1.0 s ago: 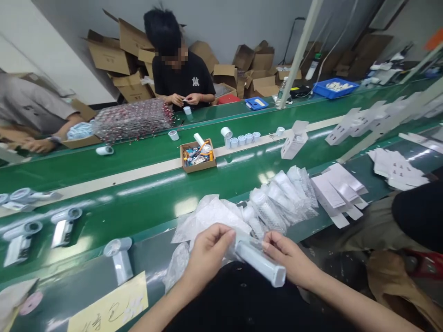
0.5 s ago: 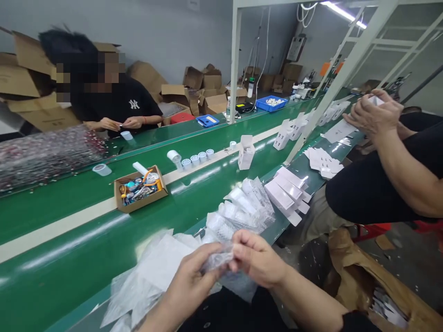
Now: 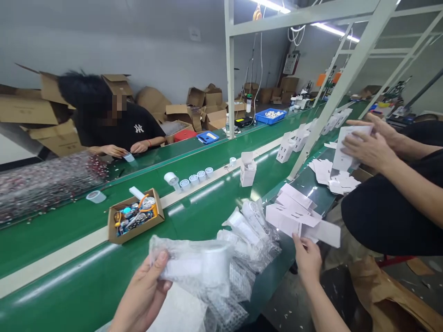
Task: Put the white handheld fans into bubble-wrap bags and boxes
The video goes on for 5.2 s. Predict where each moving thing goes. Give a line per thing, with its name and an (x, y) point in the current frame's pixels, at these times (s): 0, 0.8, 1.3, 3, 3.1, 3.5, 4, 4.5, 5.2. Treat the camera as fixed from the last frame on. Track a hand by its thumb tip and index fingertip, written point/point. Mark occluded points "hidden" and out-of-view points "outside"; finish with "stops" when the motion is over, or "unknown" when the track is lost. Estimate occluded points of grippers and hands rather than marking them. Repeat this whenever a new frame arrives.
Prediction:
white handheld fan: (194, 266) (217, 187) (222, 186) hidden hidden hidden hidden hidden hidden
bubble-wrap bag: (192, 267) (217, 186) (222, 184) hidden hidden hidden hidden hidden hidden
white product box: (311, 231) (225, 185) (230, 182) (250, 175) stops
white product box: hidden hidden hidden (304, 239) (299, 237) (277, 243) (275, 235) (281, 241) (304, 248)
bubble-wrapped fan: hidden hidden hidden hidden hidden (274, 209) (268, 210) (291, 224) (311, 248)
left hand: (174, 251)/(170, 253) (205, 197)/(212, 193) (222, 180)/(222, 178) unknown
right hand: (292, 230)/(294, 236) (223, 202)/(224, 189) (227, 202)/(228, 187) (304, 243)/(318, 242) (298, 240)/(310, 238) (285, 242)/(282, 225) (284, 243)/(282, 216) (285, 251)/(296, 238) (293, 260)/(297, 244)

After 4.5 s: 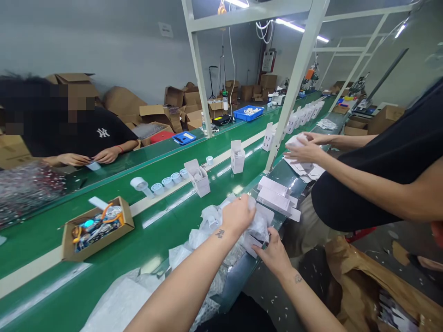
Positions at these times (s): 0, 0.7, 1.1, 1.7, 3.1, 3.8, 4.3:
white product box: (255, 235) (275, 239) (264, 234) (183, 186) (199, 178) stops
white product box: hidden hidden hidden (268, 222) (257, 238) (176, 187) (183, 182)
white product box: hidden hidden hidden hidden hidden (263, 203) (281, 218)
bubble-wrapped fan: (255, 218) (271, 238) (258, 234) hidden hidden hidden hidden
bubble-wrapped fan: hidden hidden hidden (234, 216) (253, 238) hidden hidden
left hand: (250, 206)/(244, 203) (268, 238)/(269, 230) (257, 253)/(259, 247) (187, 190)/(190, 190) (258, 265)/(256, 243) (180, 200)/(178, 202) unknown
right hand: (255, 244)/(264, 230) (259, 252)/(264, 236) (264, 250)/(272, 233) (261, 224)/(263, 229) (255, 258)/(258, 234) (259, 207)/(261, 212) (283, 234)/(292, 225)

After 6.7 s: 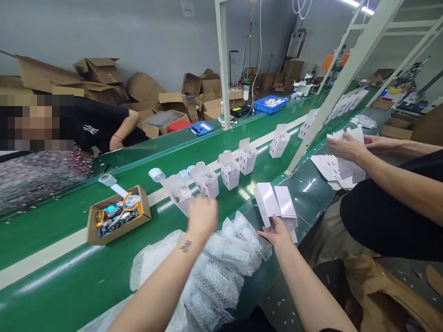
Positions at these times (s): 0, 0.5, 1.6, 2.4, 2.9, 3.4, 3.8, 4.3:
white product box: (267, 205) (319, 232) (269, 232) (272, 224) (258, 219) (160, 201) (172, 198) (172, 198)
white product box: hidden hidden (292, 210) (292, 210) (287, 208) (268, 204) (256, 216) (252, 226)
bubble-wrapped fan: (249, 234) (244, 232) (248, 220) (269, 228) hidden hidden hidden hidden
bubble-wrapped fan: hidden hidden hidden hidden hidden (235, 248) (240, 248) (236, 214)
left hand: (216, 211)/(216, 208) (266, 246)/(264, 240) (248, 219)/(240, 215) (269, 229)/(266, 219) (263, 238)/(261, 227) (172, 206)/(169, 199) (238, 273)/(252, 259) (231, 215)/(219, 210)
right hand: (272, 210)/(270, 216) (324, 248)/(332, 242) (263, 243)/(272, 221) (264, 244)/(273, 225) (285, 212)/(288, 216) (273, 217)/(277, 217) (262, 227)/(265, 207) (252, 237)/(254, 217)

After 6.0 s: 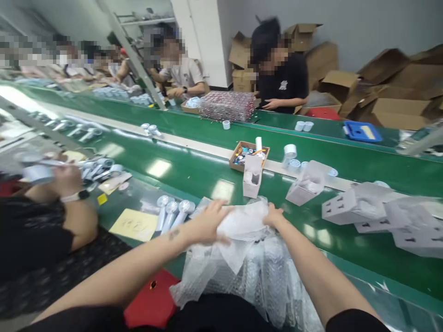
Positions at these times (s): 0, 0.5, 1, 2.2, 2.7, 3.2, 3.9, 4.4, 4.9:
pile of bubble-wrap bags: (232, 235) (205, 251) (194, 251) (183, 248) stops
white handheld fan: (183, 214) (183, 214) (183, 214) (221, 254) (212, 265) (219, 282) (224, 293) outside (320, 291)
bubble-wrap bag: hidden hidden (218, 213) (229, 211) (215, 223) (219, 222) (227, 242) outside (320, 293)
right hand: (261, 223)/(264, 205) (240, 244)/(230, 233) (222, 266)/(224, 236) (214, 253)/(224, 233) (202, 266)/(210, 242) (215, 267)/(229, 254) (227, 273)/(235, 282) (264, 320)/(255, 312) (306, 281)/(341, 277)

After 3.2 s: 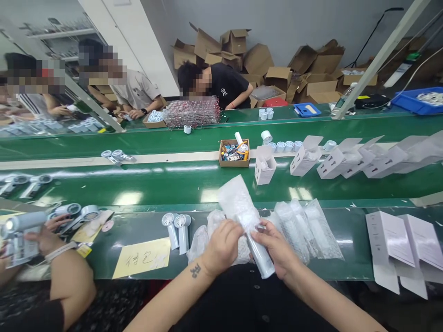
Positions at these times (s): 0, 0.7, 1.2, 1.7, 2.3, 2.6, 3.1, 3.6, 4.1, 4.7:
white handheld fan: (258, 245) (263, 252) (293, 286) (321, 224) (316, 225) stops
bubble-wrap bag: (239, 203) (249, 217) (293, 286) (321, 226) (316, 225) stops
white handheld fan: (183, 231) (183, 231) (183, 231) (182, 230) (257, 231) (280, 241) (270, 264) (273, 268) (273, 255) (270, 240)
bubble-wrap bag: hidden hidden hidden hidden (236, 241) (240, 234) (239, 245) (251, 218) (251, 219) (273, 241)
left hand: (235, 237)/(244, 237) (252, 240)/(255, 244) (294, 292)/(316, 316) (188, 227)/(185, 234) (229, 258)/(235, 257) (224, 251)/(228, 256) (244, 237)/(242, 241) (240, 249)/(248, 247) (257, 251)/(262, 253) (284, 277)/(303, 288)
right hand: (252, 232)/(256, 223) (260, 236)/(267, 241) (300, 242)/(290, 247) (310, 222)/(329, 209) (251, 217)/(248, 222) (276, 227)/(270, 230) (260, 249)/(253, 245) (268, 245)/(268, 240) (268, 236)/(270, 238) (300, 237)/(292, 245)

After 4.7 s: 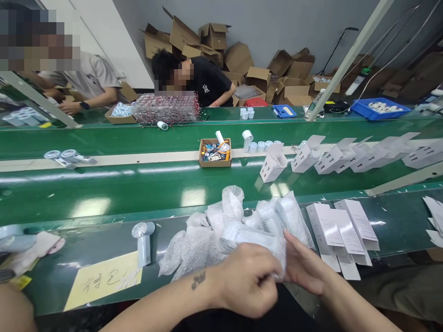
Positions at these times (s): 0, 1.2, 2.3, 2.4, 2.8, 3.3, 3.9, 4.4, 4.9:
white product box: (324, 232) (324, 232) (324, 232) (324, 232) (324, 232) (324, 232) (324, 232) (324, 232) (276, 156)
white handheld fan: (143, 243) (134, 241) (252, 265) (247, 264) (250, 246) (272, 257) (262, 237) (252, 248) (240, 211)
bubble-wrap bag: hidden (214, 225) (227, 220) (227, 219) (234, 209) (266, 257) (253, 237) (247, 249) (237, 214)
left hand: (266, 281)/(284, 289) (165, 238)/(162, 234) (222, 224)/(224, 217) (225, 222)/(226, 217) (235, 244)/(241, 240) (250, 242)/(246, 246) (254, 223)/(257, 221) (240, 224)/(235, 240) (228, 211)/(217, 208)
right hand: (281, 236)/(273, 246) (221, 224)/(220, 218) (251, 261)/(249, 227) (243, 256)/(245, 229) (245, 231)/(250, 231) (292, 252)/(294, 259) (319, 235)/(322, 241) (341, 250)/(334, 253) (281, 168)/(285, 154)

